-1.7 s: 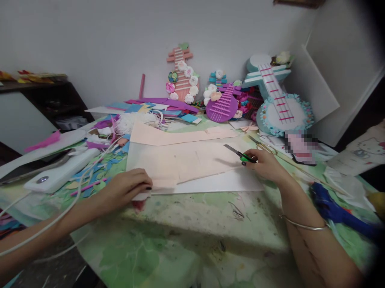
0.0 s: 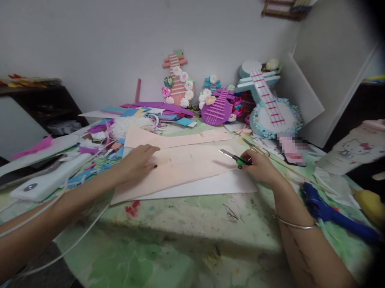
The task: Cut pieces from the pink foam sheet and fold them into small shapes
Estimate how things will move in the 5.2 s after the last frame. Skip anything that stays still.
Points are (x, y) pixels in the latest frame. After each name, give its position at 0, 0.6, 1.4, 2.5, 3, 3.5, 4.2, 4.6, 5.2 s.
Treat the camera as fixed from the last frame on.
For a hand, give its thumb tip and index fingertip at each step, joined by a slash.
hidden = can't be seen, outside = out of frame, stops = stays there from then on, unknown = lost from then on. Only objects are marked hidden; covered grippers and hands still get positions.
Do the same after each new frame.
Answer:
green and black utility knife: (237, 158) (243, 169) (244, 171) (237, 172) stops
narrow pink foam strip: (147, 161) (163, 166) (160, 168) stops
left hand: (156, 163)/(160, 151) (212, 170)/(216, 169) (209, 177)/(215, 174) (209, 177)/(221, 171) (207, 177)/(218, 172) (207, 177)/(218, 172) (206, 173)/(218, 171) stops
right hand: (241, 166)/(240, 161) (251, 173)/(241, 168) (250, 175)/(239, 169) (241, 175)/(230, 169) (244, 175)/(227, 170) (246, 177)/(228, 172) stops

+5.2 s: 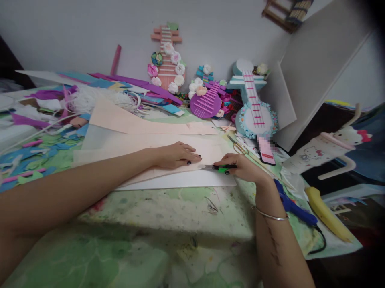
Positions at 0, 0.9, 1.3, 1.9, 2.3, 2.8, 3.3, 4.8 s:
left hand: (190, 163)/(203, 162) (189, 162)/(201, 163) (189, 162)/(201, 163) (190, 162)/(201, 163) (190, 163)/(201, 163) (191, 166)/(201, 164) (188, 173)/(200, 164) (188, 164)/(199, 164)
right hand: (230, 171)/(213, 165) (226, 173)/(210, 167) stops

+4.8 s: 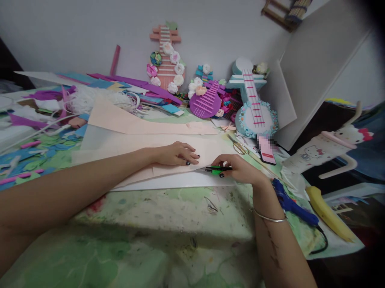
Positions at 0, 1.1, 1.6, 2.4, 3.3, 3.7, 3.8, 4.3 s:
right hand: (223, 174)/(213, 169) (224, 169)/(209, 165) (219, 171)/(205, 167) (218, 173)/(207, 168) (219, 175)/(208, 170) stops

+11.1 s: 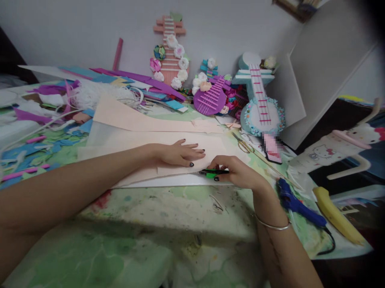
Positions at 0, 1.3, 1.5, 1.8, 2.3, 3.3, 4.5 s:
green and black utility knife: (213, 173) (215, 171) (214, 172) (213, 172) (216, 173) (215, 174) (217, 166)
narrow pink foam strip: (140, 152) (140, 152) (140, 152) (140, 152) (140, 152) hidden (133, 144)
small pink foam piece: hidden hidden hidden hidden (214, 149) (213, 127) (206, 125)
left hand: (193, 166)/(207, 157) (192, 165)/(209, 158) (192, 166)/(209, 158) (193, 166)/(209, 158) (193, 164)/(208, 153) (199, 137)/(203, 127) (176, 145)/(171, 137)
right hand: (217, 176)/(209, 172) (218, 175)/(211, 171) (218, 176)/(210, 172) (217, 176)/(209, 172) (220, 176)/(210, 171) (226, 178)/(214, 175) (225, 169)/(211, 164)

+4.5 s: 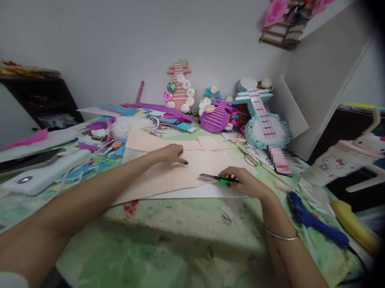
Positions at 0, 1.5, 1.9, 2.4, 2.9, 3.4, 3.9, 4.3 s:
green and black utility knife: (224, 179) (220, 182) (218, 183) (218, 185) (218, 186) (220, 190) (218, 190) (221, 192)
narrow pink foam strip: (153, 162) (151, 163) (152, 165) (152, 171) stops
left hand: (187, 162)/(182, 155) (187, 164)/(183, 163) (182, 165)/(179, 164) (193, 176)/(205, 170) (192, 177)/(203, 177) stops
right hand: (231, 182)/(218, 178) (225, 184)/(209, 181) (223, 183)/(206, 182) (220, 184)/(204, 184) (220, 188)/(203, 186) (223, 193)/(205, 189) (222, 193)/(203, 188) (224, 195)/(205, 190)

